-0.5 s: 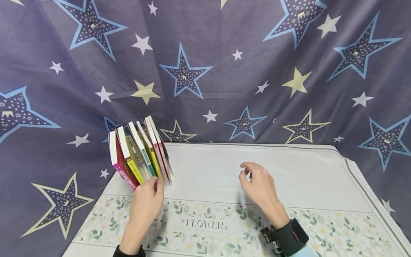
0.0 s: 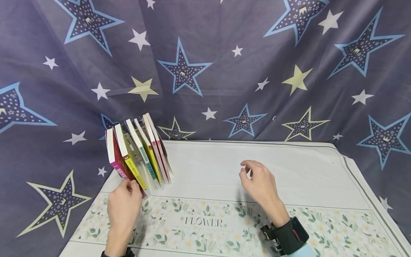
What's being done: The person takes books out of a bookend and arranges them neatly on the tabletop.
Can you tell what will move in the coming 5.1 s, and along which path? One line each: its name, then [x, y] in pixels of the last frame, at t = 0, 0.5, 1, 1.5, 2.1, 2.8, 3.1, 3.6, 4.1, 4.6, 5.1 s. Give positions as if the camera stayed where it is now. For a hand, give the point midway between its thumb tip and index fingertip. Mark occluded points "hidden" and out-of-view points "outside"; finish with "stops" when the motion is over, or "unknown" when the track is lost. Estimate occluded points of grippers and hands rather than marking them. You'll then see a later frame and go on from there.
magenta paperback book: [121, 163] [121, 163] [121, 164] [121, 163] [124, 167] [124, 171] [124, 172] [125, 172] [125, 174] stops

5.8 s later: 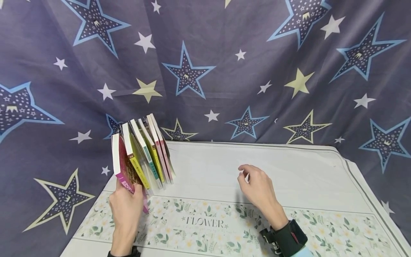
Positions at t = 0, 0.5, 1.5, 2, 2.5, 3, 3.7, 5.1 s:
magenta paperback book: [126, 173] [125, 173] [122, 174] [121, 176] [121, 177] [120, 179] [120, 180] [141, 178]
left hand: [126, 178] [124, 180] [122, 186] [120, 189] [119, 191] [119, 194] [118, 198] [138, 194]

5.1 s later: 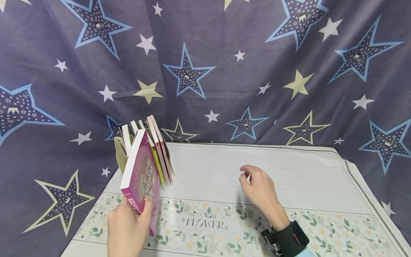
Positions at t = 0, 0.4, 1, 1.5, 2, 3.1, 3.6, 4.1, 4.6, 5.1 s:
magenta paperback book: [142, 178] [152, 178] [164, 178] [171, 177] [179, 174] [190, 171] [191, 170] [194, 170] [198, 169] [199, 169]
left hand: [138, 194] [147, 191] [158, 189] [165, 187] [172, 183] [182, 178] [183, 175] [185, 174] [189, 172] [189, 171]
right hand: [233, 171] [233, 171] [232, 171] [232, 171] [232, 171] [228, 171] [222, 167] [214, 163] [210, 155] [210, 155]

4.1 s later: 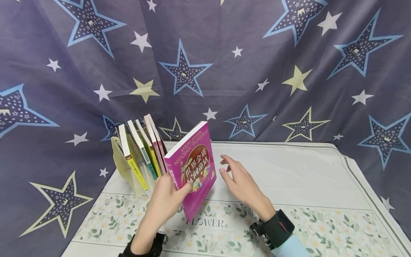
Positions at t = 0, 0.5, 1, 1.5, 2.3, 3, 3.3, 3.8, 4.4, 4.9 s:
magenta paperback book: [192, 169] [196, 169] [197, 168] [200, 171] [202, 172] [206, 171] [209, 170] [211, 170] [214, 169] [217, 170]
left hand: [184, 174] [187, 171] [187, 170] [189, 169] [187, 167] [191, 166] [192, 164] [193, 165] [193, 162] [188, 161]
right hand: [213, 161] [209, 154] [208, 154] [211, 158] [215, 162] [220, 163] [224, 163] [225, 164] [228, 163] [230, 164]

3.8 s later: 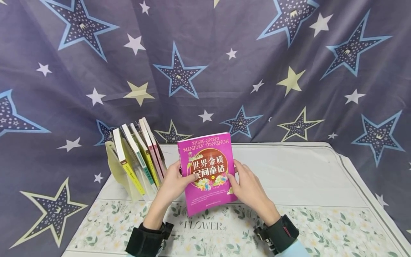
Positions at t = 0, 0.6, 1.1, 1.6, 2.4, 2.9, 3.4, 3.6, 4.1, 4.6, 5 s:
magenta paperback book: [207, 173] [211, 171] [214, 172] [216, 172] [218, 174] [221, 177] [224, 181] [224, 183] [226, 185] [228, 186] [229, 188]
left hand: [189, 168] [189, 164] [185, 163] [186, 163] [189, 164] [191, 167] [195, 171] [195, 173] [198, 177] [203, 181] [204, 186]
right hand: [222, 166] [225, 165] [227, 166] [228, 166] [231, 167] [232, 171] [233, 178] [234, 179] [235, 184] [237, 185] [237, 187]

